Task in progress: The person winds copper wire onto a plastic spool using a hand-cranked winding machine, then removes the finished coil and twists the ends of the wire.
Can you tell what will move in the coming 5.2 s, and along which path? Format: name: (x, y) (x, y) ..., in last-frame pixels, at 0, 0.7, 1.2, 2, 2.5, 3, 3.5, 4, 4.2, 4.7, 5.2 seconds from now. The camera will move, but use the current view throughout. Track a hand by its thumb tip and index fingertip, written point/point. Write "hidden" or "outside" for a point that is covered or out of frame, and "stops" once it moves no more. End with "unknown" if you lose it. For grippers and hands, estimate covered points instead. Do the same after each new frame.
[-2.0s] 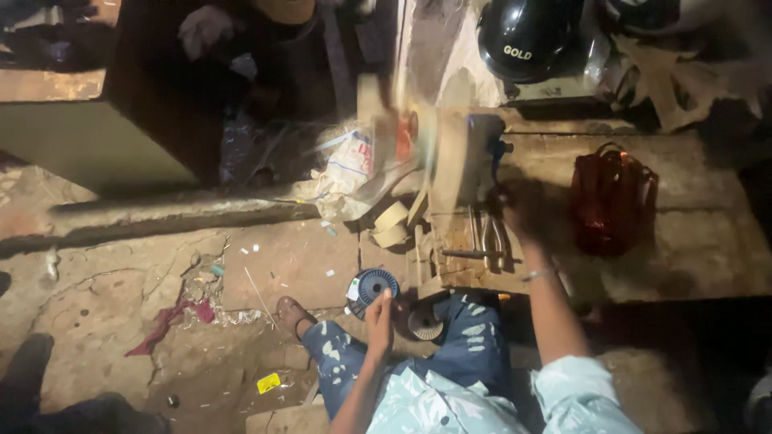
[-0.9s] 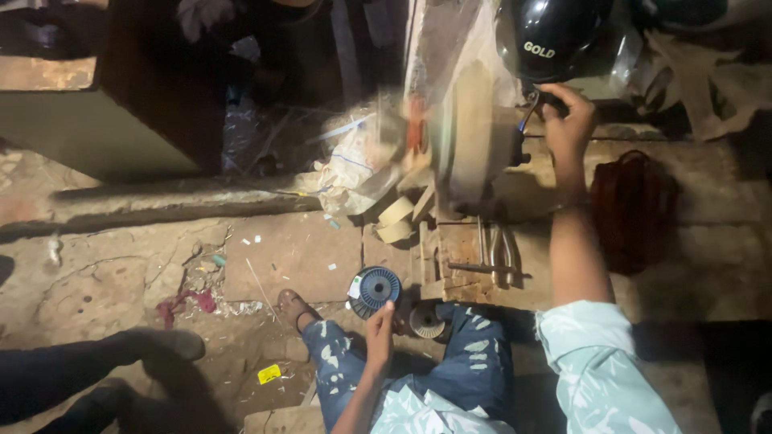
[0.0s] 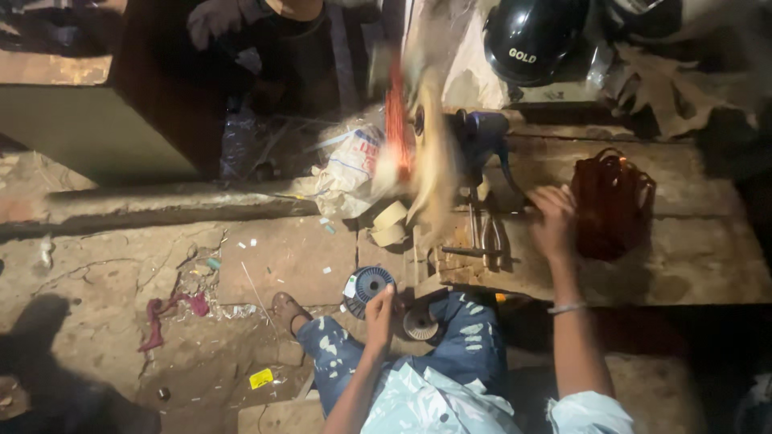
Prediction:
hand-cranked winding machine: (451, 145) (454, 134) (452, 153) (464, 144) (469, 137) stops
copper wire coil: (397, 121) (401, 112) (395, 136) (417, 137) (443, 129) hidden hidden hidden hidden (432, 128) (429, 128)
left hand: (388, 288)/(399, 307) (390, 286)/(404, 306) (390, 278)/(397, 303) (396, 194)/(385, 174) (449, 140)/(455, 120) (429, 125)/(426, 97) (406, 107)/(410, 96) (410, 109)/(419, 79) (414, 106)/(418, 82) (439, 122)/(446, 109) (467, 128)/(460, 166)
right hand: (532, 206)/(531, 194) (546, 103)/(547, 80) (506, 146)/(503, 139) (483, 179)/(491, 158) (515, 60)/(506, 69) (437, 87)/(436, 91) (441, 96)/(438, 94) (440, 104)/(439, 100) (439, 101)/(436, 99) (536, 226)/(536, 229) (499, 244)/(496, 246)

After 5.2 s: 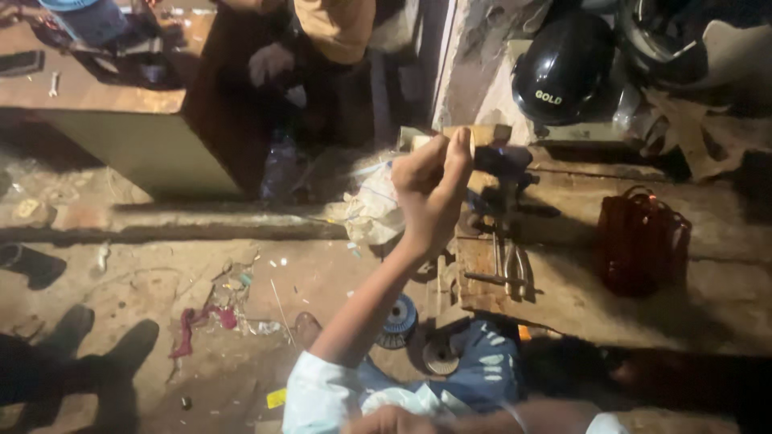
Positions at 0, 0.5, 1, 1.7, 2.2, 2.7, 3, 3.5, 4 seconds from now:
copper wire coil: (434, 135) (430, 134) (426, 139) (427, 136) (406, 130) (399, 234) (442, 322) (482, 336) (470, 330)
left hand: (465, 134)/(458, 169) (462, 245)/(467, 240) (425, 160)/(422, 167) (467, 76)/(450, 86) (444, 30)/(420, 57) (373, 211)/(384, 232) (425, 294)/(427, 316) (485, 299)/(480, 306) (459, 315)/(460, 315)
right hand: (487, 239)/(485, 241) (507, 186)/(507, 186) (488, 161)/(489, 159) (408, 197)/(401, 198) (399, 181)/(387, 174) (436, 240)/(432, 231) (480, 312)/(473, 306) (494, 316)/(485, 309) (484, 316)/(476, 308)

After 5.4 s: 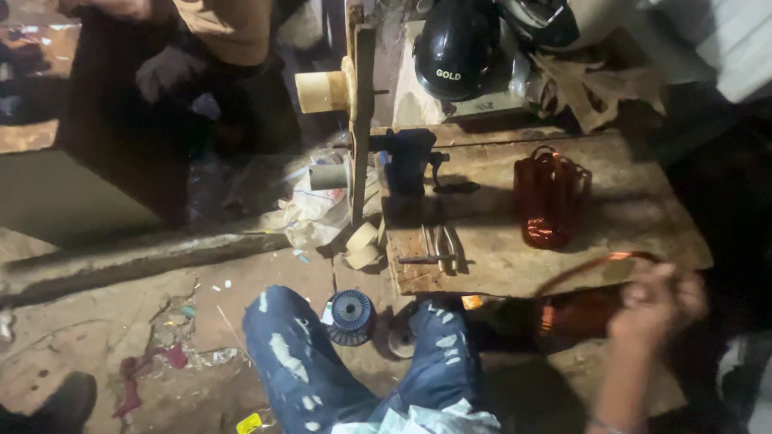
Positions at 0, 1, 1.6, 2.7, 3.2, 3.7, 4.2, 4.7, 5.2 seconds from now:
copper wire coil: (594, 295) (497, 290) (476, 289) (452, 290) (426, 278) (395, 254) (385, 257) (329, 292) (380, 307)
left hand: (305, 389)/(313, 386) (280, 393)/(299, 386) (269, 391)/(292, 384) (281, 397)/(315, 386) (235, 345)/(240, 340) (379, 259)/(379, 252) (372, 282)/(373, 280) (359, 305)/(363, 280) (381, 291)/(379, 283)
right hand: (663, 261)/(666, 270) (551, 253)/(547, 254) (528, 248)/(525, 252) (499, 247)/(496, 249) (460, 247)/(460, 247) (401, 246)/(398, 246) (395, 274)/(386, 271) (390, 275)/(368, 266) (386, 271)/(390, 276)

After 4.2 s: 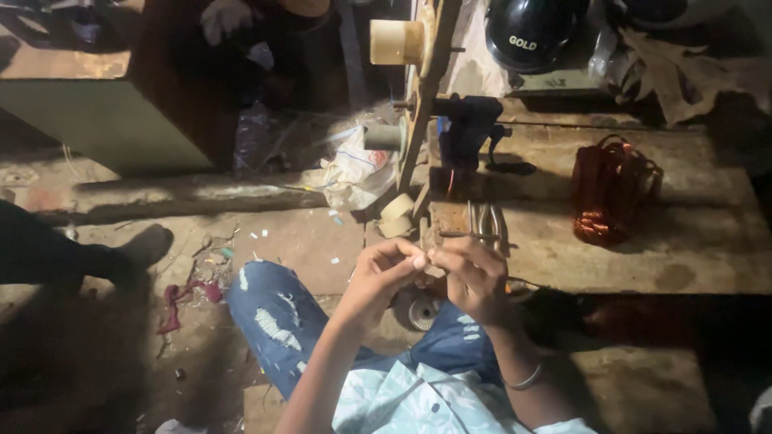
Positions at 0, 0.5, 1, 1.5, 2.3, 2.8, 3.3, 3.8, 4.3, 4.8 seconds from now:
copper wire coil: (439, 235) (376, 264) (425, 286) (422, 277) (405, 252) (400, 248) (371, 208) (607, 168) (600, 186) (600, 186)
left hand: (418, 259)/(419, 258) (401, 281)/(409, 256) (424, 269)/(423, 261) (418, 266)/(430, 241) (388, 263)/(402, 243) (363, 254)/(360, 236) (331, 233)/(340, 216) (380, 281)/(384, 275) (379, 235)/(377, 225) (371, 159)/(376, 166)
right hand: (444, 254)/(437, 250) (438, 255)/(417, 242) (433, 250)/(436, 255) (440, 231)/(436, 229) (429, 244)/(417, 238) (416, 268)/(413, 272) (526, 285)/(515, 272) (584, 196)/(592, 188) (479, 151)/(478, 154) (485, 168)/(487, 167)

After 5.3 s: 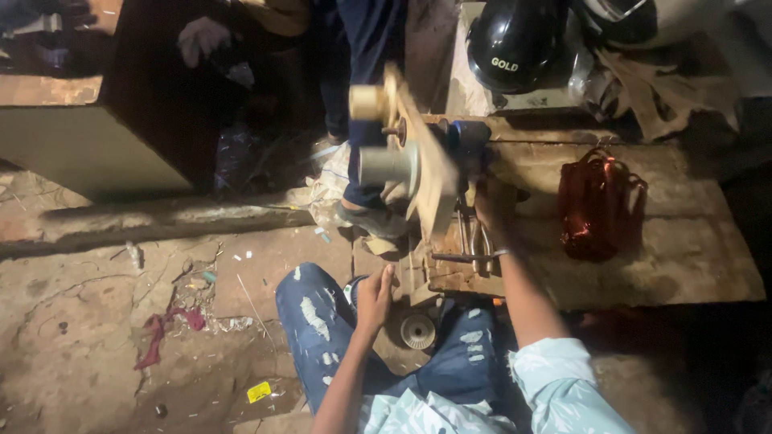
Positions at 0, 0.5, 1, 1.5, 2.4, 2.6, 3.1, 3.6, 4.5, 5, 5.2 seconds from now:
hand-cranked winding machine: (439, 154) (429, 142) (436, 139) (436, 136) (449, 152) (442, 133) (432, 146) (438, 135) stops
copper wire winding: hidden hidden hidden (383, 108) hidden hidden (385, 116) (400, 102) (406, 93) (400, 104) (404, 111)
right hand: (478, 180)/(476, 178) (483, 176)/(488, 188) (506, 144)/(512, 153) (547, 77)/(537, 96) (501, 117)/(512, 88) (500, 134)/(501, 97) (487, 170)/(489, 156) (490, 204)/(492, 192) (524, 212)/(519, 193) (546, 183)/(532, 167) (548, 166)/(538, 150)

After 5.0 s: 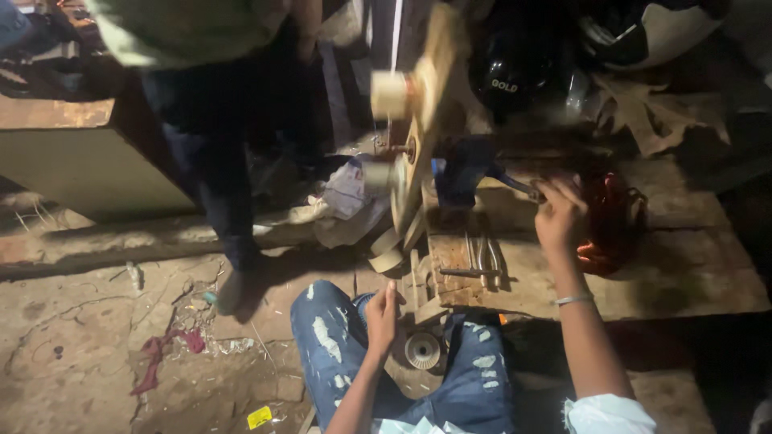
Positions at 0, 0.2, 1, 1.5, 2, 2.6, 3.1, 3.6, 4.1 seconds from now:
hand-cranked winding machine: (439, 154) (441, 150) (439, 164) (446, 175) (435, 165) (434, 161) (439, 170) (438, 156) (444, 168)
copper wire winding: (403, 121) (407, 127) (391, 130) (396, 158) (386, 141) (392, 143) (393, 153) (394, 121) (401, 170)
right hand: (552, 196)/(538, 180) (553, 180)/(542, 164) (531, 123)/(521, 104) (504, 138)/(497, 126) (475, 192)/(485, 190) (511, 222)/(507, 219) (549, 182)/(536, 164) (543, 133)/(535, 111) (511, 128)/(503, 113)

